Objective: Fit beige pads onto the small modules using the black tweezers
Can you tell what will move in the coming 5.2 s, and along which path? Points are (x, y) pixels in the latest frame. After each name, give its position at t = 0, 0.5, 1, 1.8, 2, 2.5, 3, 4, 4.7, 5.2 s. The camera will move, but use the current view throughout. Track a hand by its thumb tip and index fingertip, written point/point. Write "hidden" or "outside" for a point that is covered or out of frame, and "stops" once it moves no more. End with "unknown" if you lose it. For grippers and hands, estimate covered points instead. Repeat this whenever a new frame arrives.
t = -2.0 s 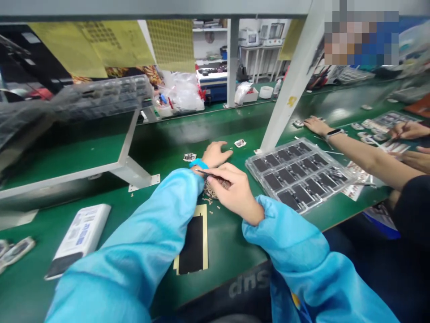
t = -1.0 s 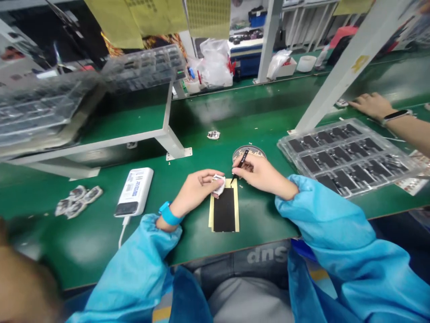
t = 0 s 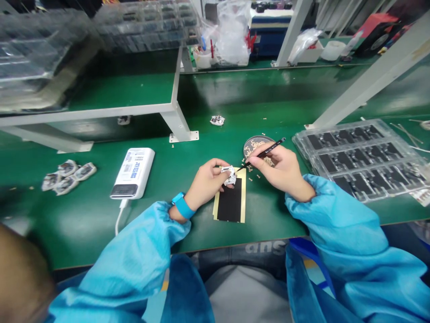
black tweezers: (262, 153) (259, 157) (255, 165) (258, 160) (259, 161) (266, 154) (274, 155) hidden (247, 153) (246, 158)
small white module: (229, 175) (228, 175) (228, 173) (229, 172) (227, 171) (226, 171) (240, 170) (228, 174) (217, 166) (225, 162)
left hand: (233, 172)/(229, 168) (232, 172)/(228, 167) (233, 172)/(229, 166) (232, 166)/(232, 160) (229, 163)/(230, 161) (229, 165)/(224, 167) (240, 176)/(227, 175) (237, 173)/(232, 166) (216, 155)/(224, 155) (225, 162)/(229, 154)
right hand: (251, 159)/(252, 157) (248, 163)/(248, 161) (247, 171)/(245, 166) (249, 168)/(249, 163) (250, 169)/(250, 164) (256, 160)/(258, 157) (275, 152)/(267, 156) unknown

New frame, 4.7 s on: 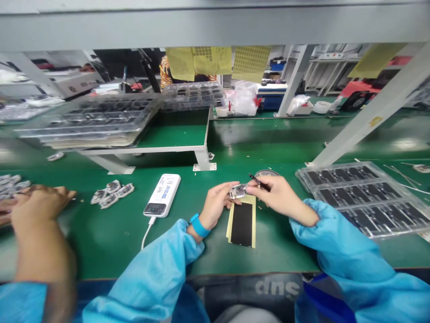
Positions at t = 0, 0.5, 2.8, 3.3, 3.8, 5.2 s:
small white module: (238, 191) (242, 191) outside outside (211, 270) (238, 172)
left hand: (235, 183)/(240, 184) (242, 189)/(244, 183) unknown

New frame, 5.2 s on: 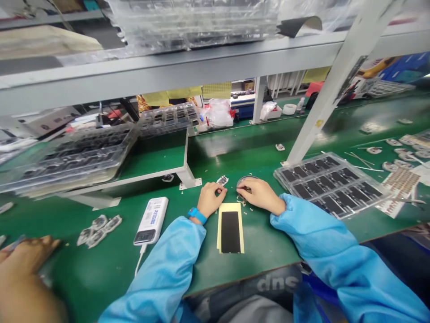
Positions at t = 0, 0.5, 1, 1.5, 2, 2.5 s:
small white module: (222, 181) (217, 174) (206, 173) (202, 172) stops
clear plastic tray of dark parts: (77, 154) (77, 154) (77, 154) (77, 154) (81, 156) (96, 149)
left hand: (225, 189)/(224, 187) (227, 190)/(224, 181) (221, 181)/(214, 172) (222, 184)/(223, 180) (137, 162)/(124, 150) (103, 145)/(90, 132)

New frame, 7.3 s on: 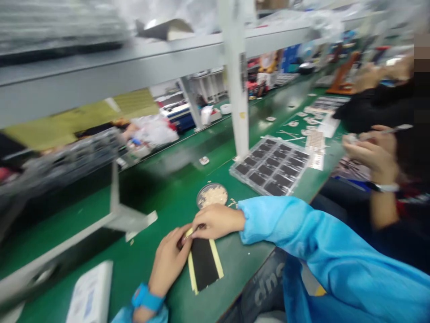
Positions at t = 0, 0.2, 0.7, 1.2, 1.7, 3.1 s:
black tweezers: hidden (216, 218) (248, 207) (278, 196) (305, 194) (319, 186)
left hand: (191, 234)/(193, 225) (206, 224)/(209, 214) (193, 230)/(194, 220) stops
right hand: (194, 238)/(193, 233) (210, 223)/(205, 224) (195, 223)/(194, 219) (270, 199)/(272, 192) (295, 193)/(298, 192) (310, 185)/(311, 186)

